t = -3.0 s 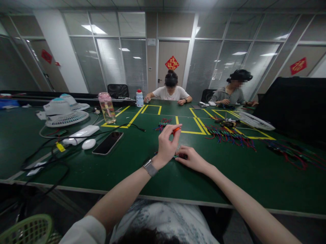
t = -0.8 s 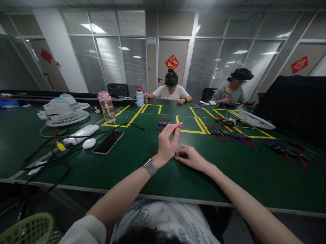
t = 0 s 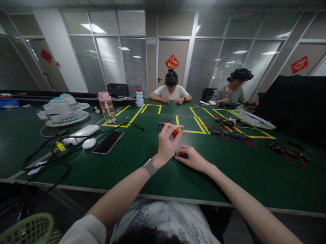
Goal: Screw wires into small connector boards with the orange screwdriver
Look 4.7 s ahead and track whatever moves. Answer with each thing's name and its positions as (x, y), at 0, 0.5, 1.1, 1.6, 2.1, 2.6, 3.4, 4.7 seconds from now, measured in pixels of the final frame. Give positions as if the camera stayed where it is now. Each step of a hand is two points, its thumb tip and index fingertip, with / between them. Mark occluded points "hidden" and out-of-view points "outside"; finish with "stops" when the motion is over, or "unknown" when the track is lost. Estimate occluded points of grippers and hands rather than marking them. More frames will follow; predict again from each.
left hand: (182, 131)/(184, 129) (178, 129)/(183, 123) (177, 128)/(182, 122) (178, 129)/(184, 124) stops

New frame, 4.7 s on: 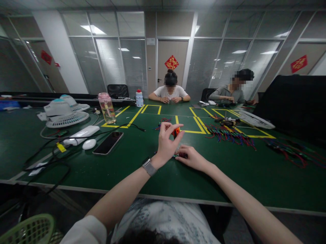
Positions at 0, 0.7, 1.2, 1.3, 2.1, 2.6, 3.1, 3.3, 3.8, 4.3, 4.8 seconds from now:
left hand: (181, 131)/(183, 126) (176, 128)/(181, 123) (178, 129)/(181, 125) (175, 128)/(180, 123) (176, 128)/(180, 122) (177, 128)/(180, 123) (180, 129)/(182, 123) (177, 126)/(183, 120) (181, 128)/(184, 123) (175, 126)/(177, 123) (175, 126)/(176, 122)

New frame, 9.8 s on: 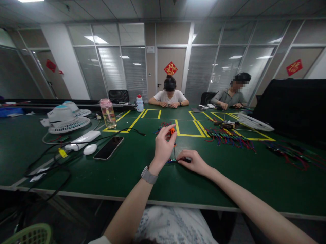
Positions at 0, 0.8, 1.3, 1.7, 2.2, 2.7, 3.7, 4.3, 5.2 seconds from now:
orange-handled screwdriver: (173, 140) (173, 140) (172, 140) (170, 148) (168, 158) (162, 161) (162, 160) (165, 162) (173, 151)
small connector board with wires: (174, 161) (174, 161) (174, 161) (173, 161) (174, 160) (176, 160) (179, 153) (186, 150) (191, 146)
right hand: (178, 161)/(177, 162) (178, 162)/(177, 163) (179, 162)/(176, 163) (179, 162)/(176, 163) (177, 162)/(175, 164) (177, 161)/(177, 164) (182, 154)/(181, 156) (189, 150)/(188, 152) (193, 146)/(191, 146)

